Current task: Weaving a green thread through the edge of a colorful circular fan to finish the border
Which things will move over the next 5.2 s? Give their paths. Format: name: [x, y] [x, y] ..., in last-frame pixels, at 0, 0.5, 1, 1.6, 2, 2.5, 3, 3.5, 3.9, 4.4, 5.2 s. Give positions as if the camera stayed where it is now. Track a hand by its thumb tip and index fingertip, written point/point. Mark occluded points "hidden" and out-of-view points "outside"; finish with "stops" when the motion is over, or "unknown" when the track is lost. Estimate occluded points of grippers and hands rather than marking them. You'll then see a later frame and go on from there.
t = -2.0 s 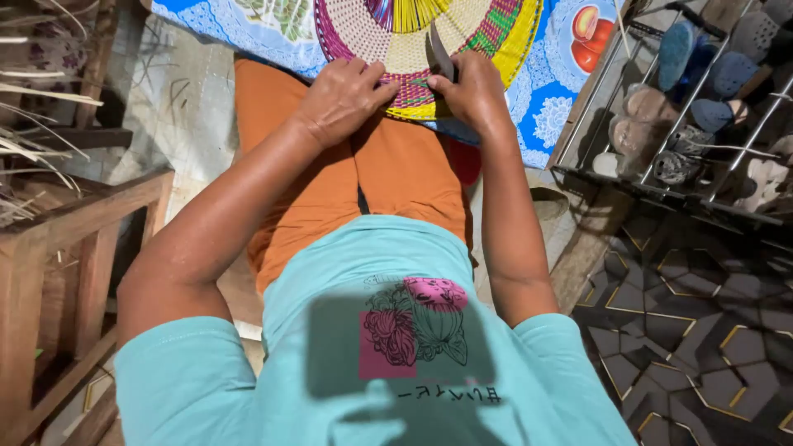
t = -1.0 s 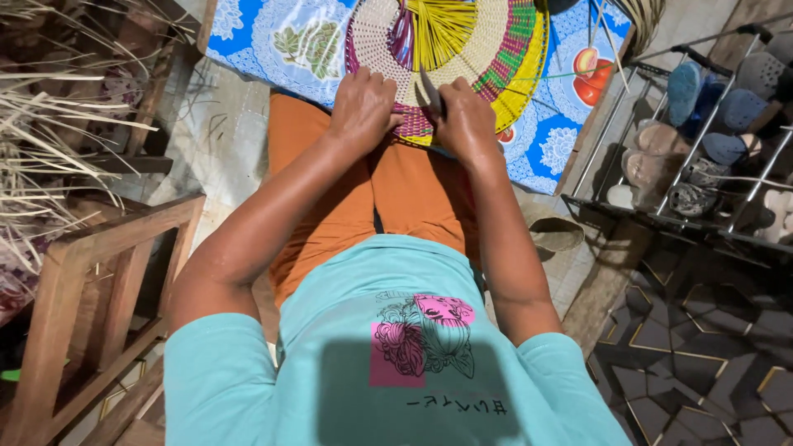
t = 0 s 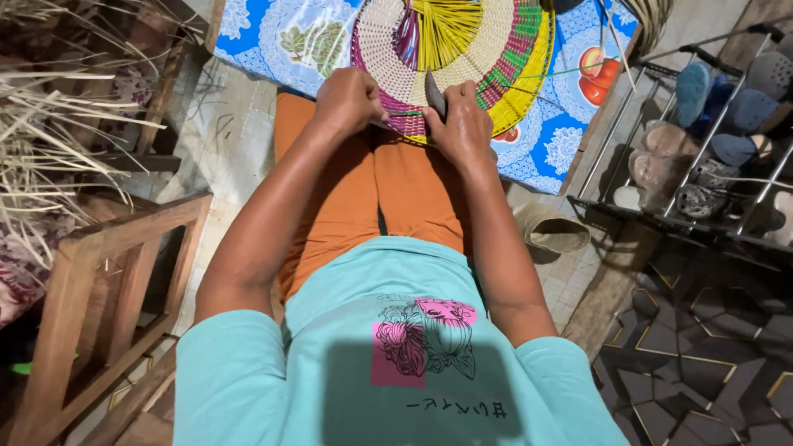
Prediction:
dark-bladed knife: [440, 104] [480, 116] [480, 113] [479, 113] [480, 112] [479, 112] [480, 112] [479, 113] [479, 112] [476, 122] [469, 135]
green thread: [486, 84] [447, 108] [419, 111] [355, 98] [331, 88] [329, 83] [328, 83] [328, 83] [328, 82] [366, 87] [426, 173]
left hand: [393, 116]/[379, 117] [388, 109]/[375, 114] [351, 106]/[344, 104] [271, 78]/[258, 76] [254, 61]/[242, 58] [245, 48]/[236, 49] [244, 42]/[229, 47] [239, 40]/[227, 48] [243, 41]/[227, 47] [312, 116]/[302, 112] [442, 249]/[432, 245]
right hand: [423, 108]/[448, 107] [450, 124]/[482, 127] [449, 124]/[484, 128] [448, 123]/[485, 127] [449, 123]/[485, 125] [450, 123]/[485, 123] [450, 124]/[484, 122] [450, 125]/[484, 120] [449, 125]/[484, 120] [475, 121]/[474, 131] [460, 134]/[455, 142]

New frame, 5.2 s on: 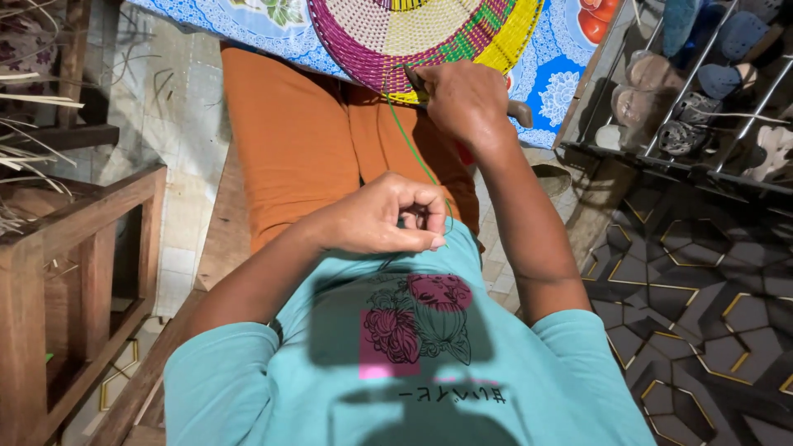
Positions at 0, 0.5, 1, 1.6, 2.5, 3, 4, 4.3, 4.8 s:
dark-bladed knife: [456, 93] [454, 92] [451, 92] [524, 115] [503, 17] [505, 8] [496, 12] [462, 25] [462, 24]
green thread: [418, 156] [424, 159] hidden hidden [466, 41] [465, 41] [458, 43] [428, 54] [403, 61]
left hand: [442, 243]/[431, 240] [452, 253]/[440, 247] [479, 276]/[481, 282] [451, 121]/[448, 114] [390, 77]/[412, 60] [394, 79]/[416, 61] [394, 77]/[410, 61] [381, 54]/[391, 62] [344, 73]/[340, 77]
right hand: [446, 92]/[440, 102] [441, 94]/[433, 102] [436, 93]/[427, 92] [495, 120]/[510, 127] [487, 26]/[506, 36] [479, 27]/[516, 29] [471, 30]/[495, 31] [438, 43]/[471, 37] [450, 34]/[466, 31]

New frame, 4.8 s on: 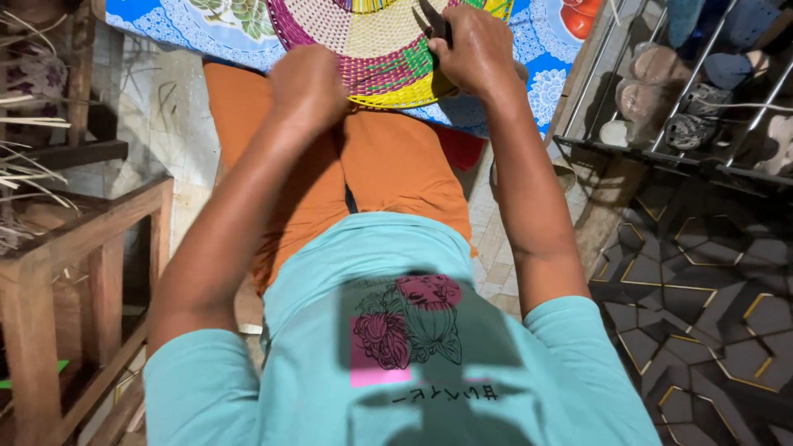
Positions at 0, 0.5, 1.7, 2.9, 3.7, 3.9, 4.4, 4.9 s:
dark-bladed knife: [441, 28] [445, 30] [446, 29] [444, 27] [460, 83] [460, 82] [452, 88] [444, 99]
green thread: [384, 68] [401, 70] [304, 99] [301, 93] [411, 152] [420, 156] [439, 172] [439, 128]
left hand: [326, 82]/[322, 87] [367, 71]/[360, 92] [212, 132]/[209, 133] [209, 130]/[207, 128] [421, 228]/[422, 228] [426, 228]/[430, 225] [458, 250]/[452, 251] [426, 183]/[434, 186]
right hand: [430, 39]/[446, 34] [434, 41]/[445, 35] [434, 40]/[449, 40] [432, 39]/[453, 43] [452, 88]/[416, 64] [446, 86]/[415, 65] [435, 89]/[427, 88] [412, 118]/[437, 119]

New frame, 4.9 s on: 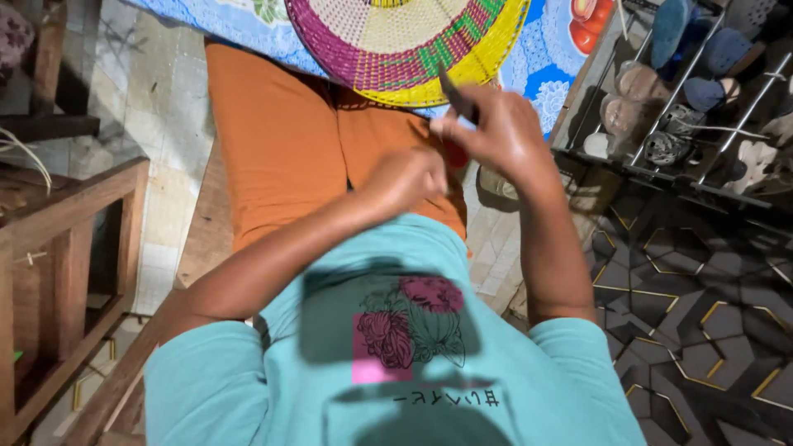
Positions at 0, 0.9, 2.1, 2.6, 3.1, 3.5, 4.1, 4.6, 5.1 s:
dark-bladed knife: [463, 104] [512, 30] [521, 16] [494, 26] [499, 20] [498, 24] [458, 39] [452, 49] [469, 57]
green thread: [455, 132] [457, 61] [464, 55] [459, 56] [453, 55] [451, 58] [421, 71] [368, 93] [419, 69]
left hand: [433, 185]/[440, 189] [397, 89]/[386, 99] [397, 91]/[416, 75] [385, 94]/[417, 74] [389, 92]/[417, 71] [388, 91]/[410, 75] [417, 116]/[385, 75] [294, 110]/[285, 120] [382, 72]/[359, 78]
right hand: [431, 121]/[453, 124] [478, 42]/[499, 45] [482, 33]/[512, 45] [476, 37]/[499, 47] [468, 39]/[518, 43] [469, 48]/[505, 55] [450, 58]/[467, 50] [443, 64]/[461, 53] [441, 65]/[439, 54]

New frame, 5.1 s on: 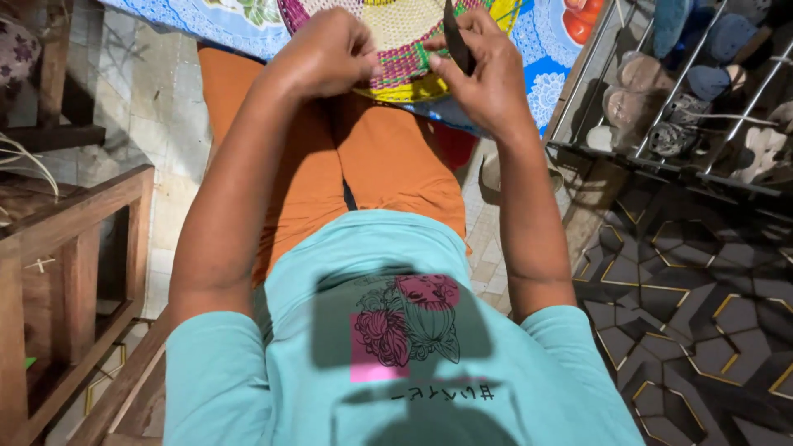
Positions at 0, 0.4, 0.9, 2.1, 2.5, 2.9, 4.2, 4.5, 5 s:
dark-bladed knife: [458, 47] [471, 42] [479, 38] [427, 51] [450, 52] [471, 58] stops
green thread: [409, 62] [419, 73] [433, 68] [480, 30] [412, 66] [379, 75] [313, 63] stops
left hand: [374, 66]/[350, 73] [378, 85]/[353, 86] [372, 87]/[350, 88] [369, 76]/[365, 94] [342, 72]/[340, 79] [327, 83]/[316, 83] [220, 50]/[210, 50] stops
right hand: [431, 56]/[428, 46] [447, 56]/[462, 62] [455, 56]/[480, 59] [411, 70]/[435, 55] [425, 67]/[450, 51] [448, 71]/[465, 70] stops

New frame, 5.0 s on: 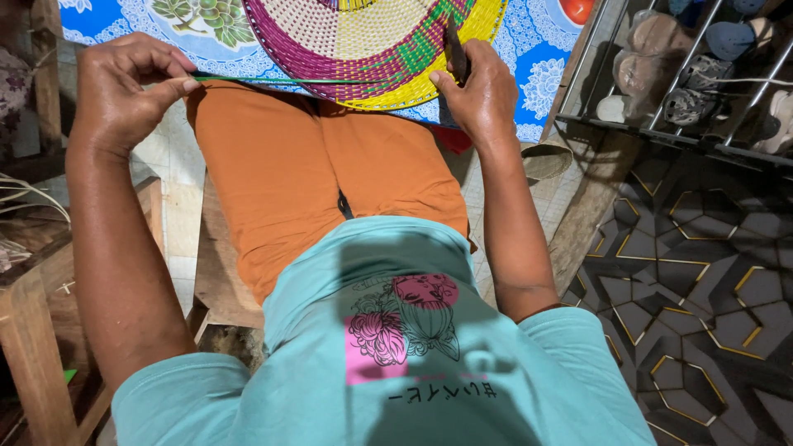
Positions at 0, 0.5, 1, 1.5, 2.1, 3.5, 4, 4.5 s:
dark-bladed knife: [455, 56] [457, 97] [448, 96] [446, 98] [447, 108] [482, 38] [469, 40] [466, 36]
green thread: [294, 81] [371, 157] [395, 160] [395, 167] hidden [532, 29] [480, 51] [525, 25]
left hand: [194, 78]/[184, 85] [326, 198]/[312, 199] [385, 222]/[374, 221] [411, 242]/[401, 243] [445, 239]/[441, 231] [360, 101]/[375, 99] [359, 99]/[374, 95] [357, 95]/[370, 99]
right hand: [433, 73]/[458, 71] [464, 104]/[419, 76] [434, 97]/[415, 95] [438, 108]/[424, 105] [414, 110]/[397, 82] [458, 53]/[475, 59] [449, 62]/[482, 71] [441, 61]/[468, 58]

